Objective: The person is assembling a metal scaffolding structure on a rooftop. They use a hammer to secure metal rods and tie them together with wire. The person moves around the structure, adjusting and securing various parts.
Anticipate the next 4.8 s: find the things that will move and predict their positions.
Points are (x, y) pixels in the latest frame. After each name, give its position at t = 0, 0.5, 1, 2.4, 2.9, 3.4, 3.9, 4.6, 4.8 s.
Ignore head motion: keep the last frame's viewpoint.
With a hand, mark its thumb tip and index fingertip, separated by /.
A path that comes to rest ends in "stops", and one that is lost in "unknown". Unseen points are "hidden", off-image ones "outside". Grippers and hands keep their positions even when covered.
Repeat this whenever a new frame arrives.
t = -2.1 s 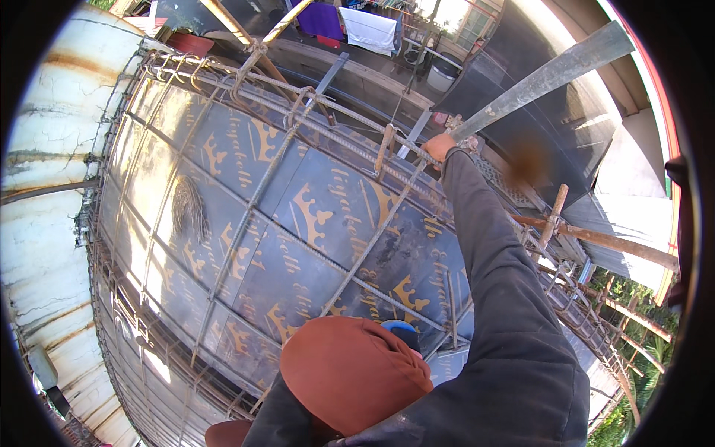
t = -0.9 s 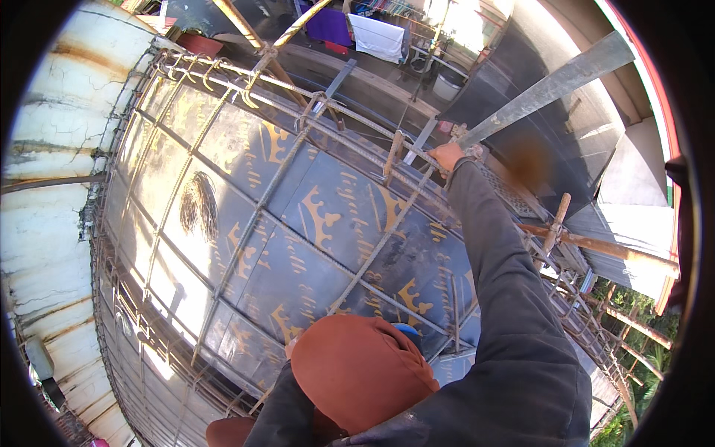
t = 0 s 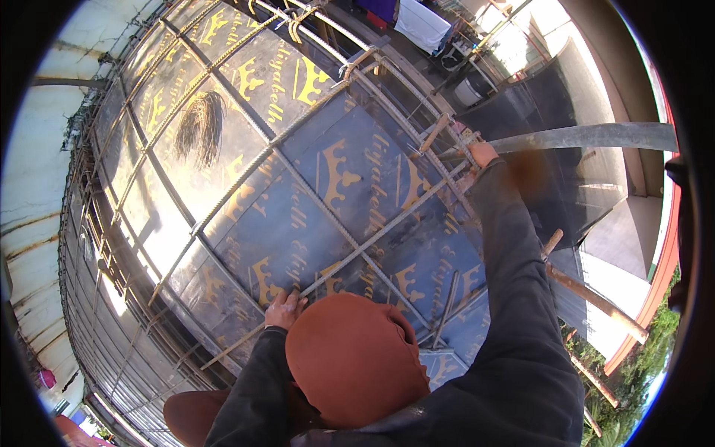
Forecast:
long ribbed steel rebar rod: (315, 285) (312, 286) (307, 291) (323, 297) (322, 292) (319, 288) (318, 284) stops
left hand: (305, 302)/(296, 296) (304, 301)/(294, 295) (294, 305)/(291, 295) (324, 296)/(314, 298) (316, 292)/(307, 298) (308, 299)/(297, 304) (306, 295)/(295, 300) stops
right hand: (465, 152)/(459, 153) (469, 133)/(466, 145) (465, 148)/(462, 145) (481, 141)/(477, 148) (488, 151)/(478, 153) (478, 156)/(472, 159) (475, 150)/(470, 157) (466, 148)/(465, 153) (460, 155)/(464, 157)

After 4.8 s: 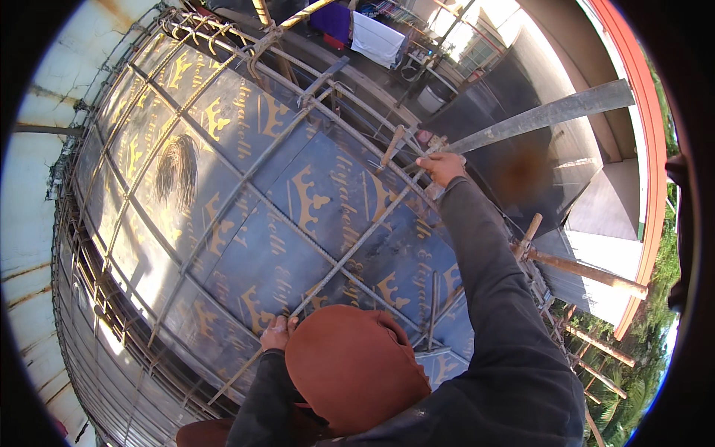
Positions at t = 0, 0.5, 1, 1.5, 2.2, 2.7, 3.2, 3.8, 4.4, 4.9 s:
long ribbed steel rebar rod: (304, 305) (306, 306) (303, 308) (304, 305) (339, 268) (311, 306) stops
bundle of tie wires: (177, 171) (177, 171) (177, 171) (177, 171) (177, 171) (177, 171) (177, 171) (176, 160) (167, 170) (192, 213)
left hand: (294, 320)/(284, 324) (296, 320)/(286, 323) (297, 317)/(288, 322) (294, 320)/(285, 324) (254, 319)/(244, 314) (87, 322)/(84, 329) (135, 207)/(119, 215) (198, 171)/(178, 175) (182, 186)/(169, 180) (202, 242)/(192, 226)
right hand: (419, 161)/(424, 162) (420, 156)/(429, 161) (423, 163)/(429, 159) (422, 166)/(429, 162) (418, 169)/(423, 166) (406, 158)/(414, 165) (418, 155)/(429, 169) (428, 161)/(438, 178) (428, 156)/(434, 168) (429, 154)/(435, 165)

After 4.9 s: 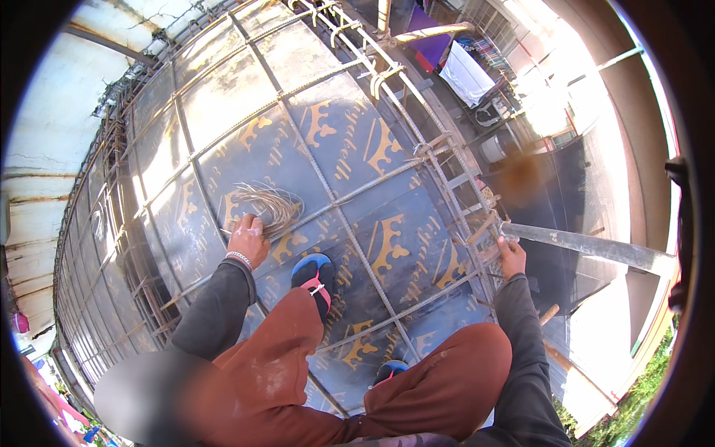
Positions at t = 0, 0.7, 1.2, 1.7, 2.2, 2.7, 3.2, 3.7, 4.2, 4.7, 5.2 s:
bundle of tie wires: (269, 209) (281, 205) (280, 211) (275, 213) (227, 215) (245, 308) (249, 305) (249, 305) hidden hidden hidden
single thin tie wire: hidden hidden hidden hidden hidden (257, 242) (286, 195) (275, 185) (423, 210) (436, 201) (437, 170)
left hand: (267, 239)/(262, 219) (281, 224)/(281, 190) (265, 197)/(277, 181) (256, 206)/(262, 191) (217, 215)/(213, 196) (238, 305)/(240, 285) (264, 208)/(262, 200) (263, 189)/(262, 184) (377, 215)/(376, 213) (420, 272)/(395, 193) (396, 227)/(430, 232)
right hand: (501, 238)/(500, 246) (504, 238)/(502, 247) (505, 239)/(502, 247) (505, 239)/(502, 247) (508, 235)/(506, 247) (515, 231)/(513, 245) (510, 235)/(506, 247) (548, 228)/(545, 232) (448, 228)/(448, 228) (456, 225)/(455, 234) (486, 206)/(470, 219)

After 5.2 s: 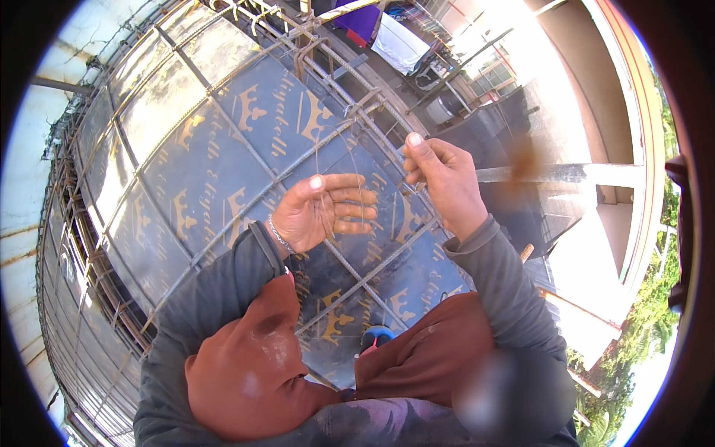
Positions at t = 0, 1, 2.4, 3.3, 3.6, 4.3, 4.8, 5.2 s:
single thin tie wire: (360, 121) (367, 173) (384, 183) (446, 247) (543, 250) (550, 172) (498, 179) (477, 202)
left hand: (324, 179)/(366, 181) (357, 201)/(365, 185) (362, 215)/(374, 220) (434, 275)/(423, 267) (552, 265)/(555, 257) (550, 160)/(540, 155) (506, 163)/(500, 153) (496, 191)/(498, 188)
right hand: (412, 138)/(402, 158) (399, 109)/(378, 139) (415, 85)/(409, 140) (545, 261)/(530, 251) (581, 286)/(577, 272) (584, 196)/(584, 198) (507, 188)/(503, 192) (482, 206)/(479, 211)

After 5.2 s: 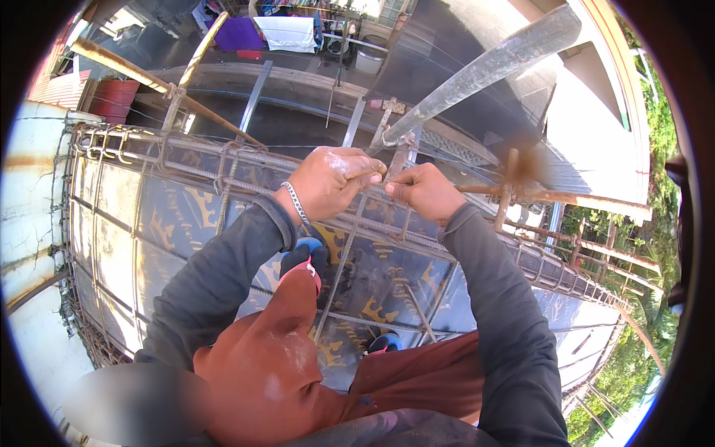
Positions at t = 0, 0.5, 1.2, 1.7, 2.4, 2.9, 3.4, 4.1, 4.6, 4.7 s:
single thin tie wire: (383, 182) (414, 170) (385, 157) (370, 150) hidden hidden hidden hidden hidden hidden
left hand: (373, 178)/(378, 169) (425, 142)/(418, 141) (433, 127)/(425, 127) (393, 129)/(384, 134) (343, 155)/(343, 152) (345, 172)/(346, 168) (341, 171)/(341, 168) (345, 167)/(341, 167) (352, 171)/(349, 169) (351, 169)/(347, 168)
right hand: (385, 189)/(390, 191) (453, 194)/(459, 192) (483, 204)/(482, 197) (522, 224)/(517, 219) (328, 283)/(336, 290) (320, 287)/(325, 291) (316, 283)/(320, 289) (330, 268)/(335, 274) stops

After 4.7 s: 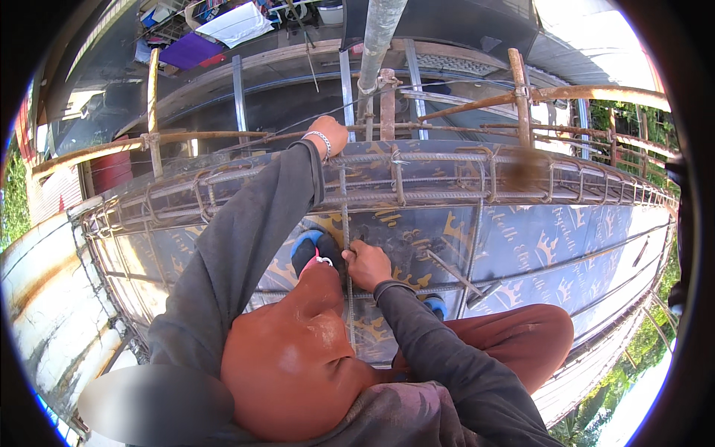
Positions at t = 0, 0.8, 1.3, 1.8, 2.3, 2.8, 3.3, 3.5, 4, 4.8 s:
left hand: (335, 141)/(332, 140) (331, 140)/(326, 145) (315, 160)/(315, 159) (313, 165)/(318, 164) (312, 163)/(319, 162) (311, 156)/(317, 156) (312, 156)/(318, 158) (315, 155)/(322, 157) (321, 161)/(328, 162) (338, 150)/(340, 147)
right hand: (346, 253)/(352, 253) (342, 252)/(349, 253) (342, 252)/(349, 253) (341, 253)/(348, 254) (343, 252)/(350, 254) (344, 250)/(349, 252) (352, 229)/(355, 227) (351, 123)/(357, 124) (356, 143)/(359, 141) (350, 144)/(348, 145)

